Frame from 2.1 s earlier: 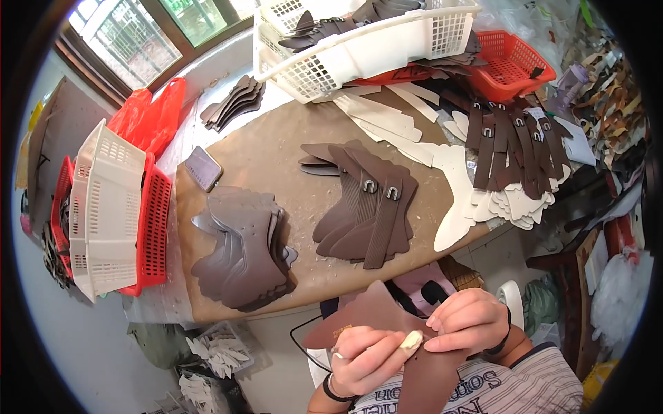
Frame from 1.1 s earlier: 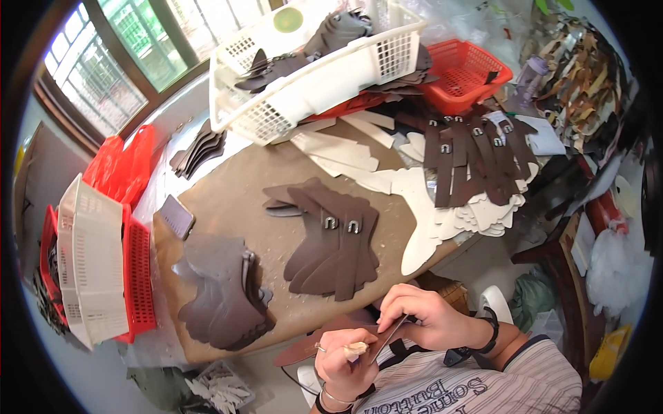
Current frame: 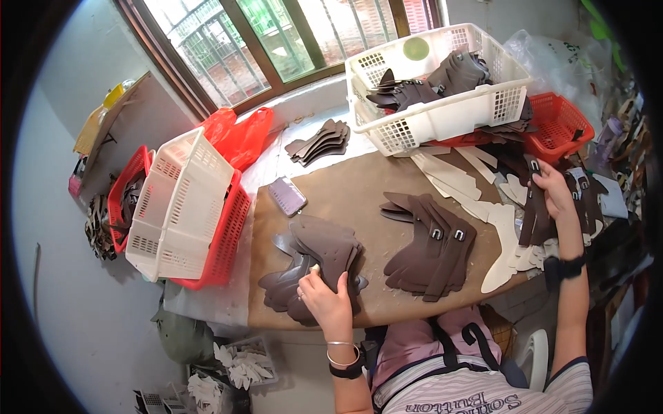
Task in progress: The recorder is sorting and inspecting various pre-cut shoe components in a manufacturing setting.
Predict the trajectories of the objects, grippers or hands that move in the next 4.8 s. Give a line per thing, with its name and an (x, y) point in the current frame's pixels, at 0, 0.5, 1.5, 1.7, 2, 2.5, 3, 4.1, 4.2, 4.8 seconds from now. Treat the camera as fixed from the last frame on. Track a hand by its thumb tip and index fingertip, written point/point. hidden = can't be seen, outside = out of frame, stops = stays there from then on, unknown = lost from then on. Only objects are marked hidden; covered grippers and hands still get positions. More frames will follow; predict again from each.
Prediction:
brown leather shoe upper: (331, 248) (350, 249) (474, 290) (475, 291) (471, 296) (464, 306) (457, 305) (451, 309) (452, 309) (464, 350)
brown buckled strap: (534, 202) (506, 283) (477, 323) (478, 324) (476, 324) (463, 331) (460, 330) (449, 362) (449, 362) hidden
left hand: (342, 275)/(321, 269) (351, 275)/(341, 266) (452, 332)/(450, 321) (457, 332)/(455, 320) (467, 340)/(463, 324) (467, 338)/(462, 318) (451, 336)/(447, 322) (441, 339)/(433, 347) (439, 339)/(432, 347) (444, 363)/(449, 353)
right hand: (535, 180)/(533, 162) (516, 279)/(497, 259) (484, 312)/(487, 305) (489, 312)/(489, 305) (489, 314)/(485, 306) (467, 325)/(475, 313) (466, 327)/(472, 304) (461, 342)/(468, 332) (461, 343)/(468, 331) (476, 358)/(475, 360)

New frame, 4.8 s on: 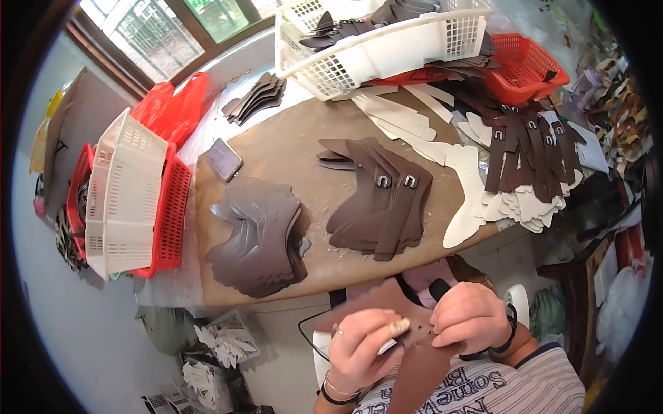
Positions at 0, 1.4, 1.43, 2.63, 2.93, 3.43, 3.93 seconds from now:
brown leather shoe upper: (412, 336) outside outside hidden hidden hidden hidden
left hand: (401, 338)/(404, 328) outside outside unknown
right hand: (440, 331)/(436, 337) outside outside unknown

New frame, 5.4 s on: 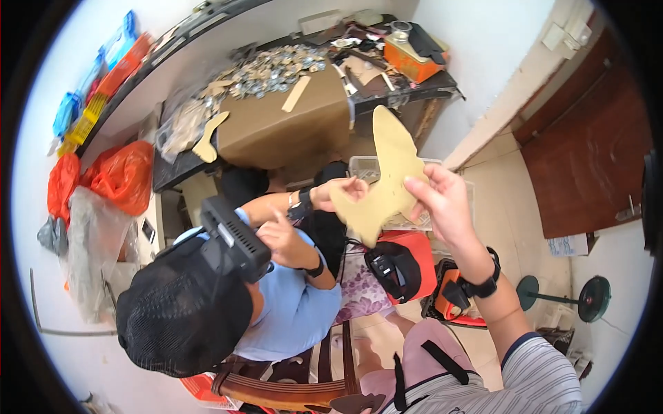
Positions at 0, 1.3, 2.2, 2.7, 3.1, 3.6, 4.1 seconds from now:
brown leather shoe upper: (357, 403) (370, 403) (377, 410) (373, 412) (371, 411) (368, 411) (364, 410)
tan V-shaped shoe template: (390, 191) (522, 288) (389, 203) (368, 181) (307, 139) stops
left hand: (365, 411)/(356, 404) (375, 410)/(369, 402) outside/(379, 411) outside/(375, 412) outside/(372, 409) outside/(368, 412) outside
right hand: (410, 177)/(406, 172) (487, 247)/(481, 260) (413, 199)/(406, 184) (380, 189)/(376, 171) (368, 189)/(360, 177) (347, 149)/(347, 137) (326, 139)/(325, 134)

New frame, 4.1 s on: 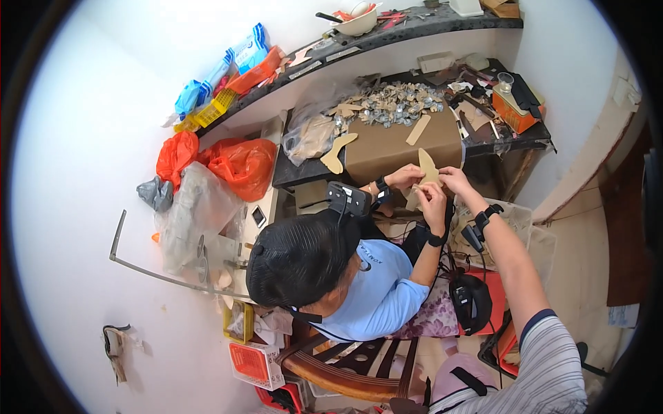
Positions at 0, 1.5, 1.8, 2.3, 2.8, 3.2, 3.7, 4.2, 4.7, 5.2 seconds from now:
brown leather shoe upper: (406, 407) (473, 411) outside hidden hidden hidden hidden hidden hidden hidden
left hand: outside/(400, 410) outside unknown

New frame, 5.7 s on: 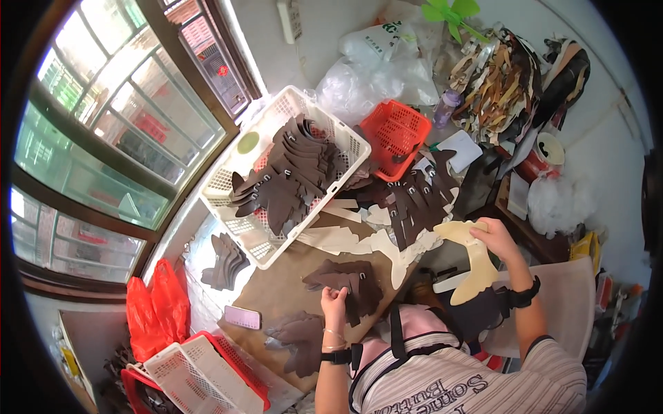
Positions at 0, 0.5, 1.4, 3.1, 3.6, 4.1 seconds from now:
tan V-shaped shoe template: (477, 259) (496, 260) (449, 161) (357, 355) (362, 364) (369, 369)
white basket of brown shoe uppers: (285, 176) (285, 176) (274, 180) outside outside outside
left hand: (346, 289)/(335, 286) (338, 287)/(329, 284) (308, 209)/(314, 207) outside (401, 405)/(402, 407) (362, 396)/(358, 388)
right hand: (472, 231)/(474, 235) (499, 234)/(499, 238) (447, 149)/(449, 151) (342, 355)/(342, 350) (347, 365)/(348, 360) (354, 369)/(356, 365)

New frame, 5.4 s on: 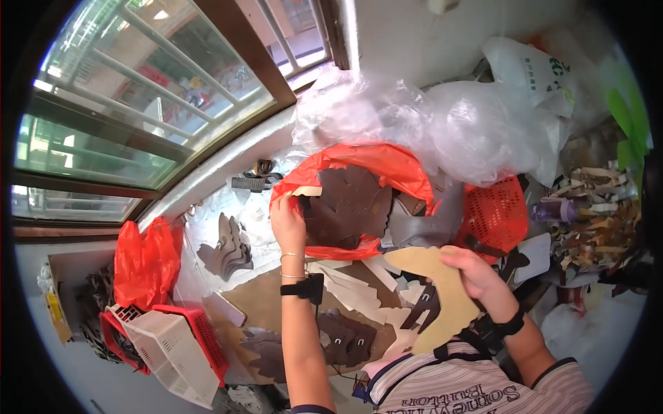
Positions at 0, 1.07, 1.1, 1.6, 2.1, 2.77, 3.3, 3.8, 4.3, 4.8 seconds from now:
tan V-shaped shoe template: (448, 292) (432, 269) (431, 268) (461, 247) (466, 246) (407, 165) (404, 166) (410, 170) (446, 217) (437, 241)
red plastic bag of shoe parts: (352, 200) (352, 198) (352, 198) (352, 198) (352, 198) (329, 191) (338, 196) (328, 187) (343, 186) (343, 186)
tan V-shaped shoe template: (307, 191) (340, 240) (339, 239) (312, 212) (321, 213) (348, 214) (348, 203) (348, 203) hidden hidden
bunch of tan shoe templates: hidden hidden hidden hidden hidden (320, 196) (319, 197) (305, 185) (329, 224) (343, 220)
stack of dark brown leather pieces: (347, 207) (347, 207) (347, 207) (347, 207) (347, 207) (391, 218) (381, 218) (379, 221) (393, 223) (393, 223)
left hand: (294, 209)/(291, 196) (367, 259)/(370, 249) (364, 258)/(366, 248) (289, 240)/(287, 235) (297, 245)/(275, 248) (382, 215)/(364, 189) (300, 203)/(301, 197) (291, 198)/(289, 192) (272, 243)/(276, 233) (315, 248)/(306, 242)
right hand: (444, 256)/(434, 258) (435, 241)/(426, 241) (434, 240)/(425, 241) (446, 225)/(438, 229) (448, 201)/(423, 215) (393, 144)/(392, 154) (386, 148)/(387, 157) (394, 147)/(389, 161) (428, 186)/(410, 192) (441, 204)/(430, 210)

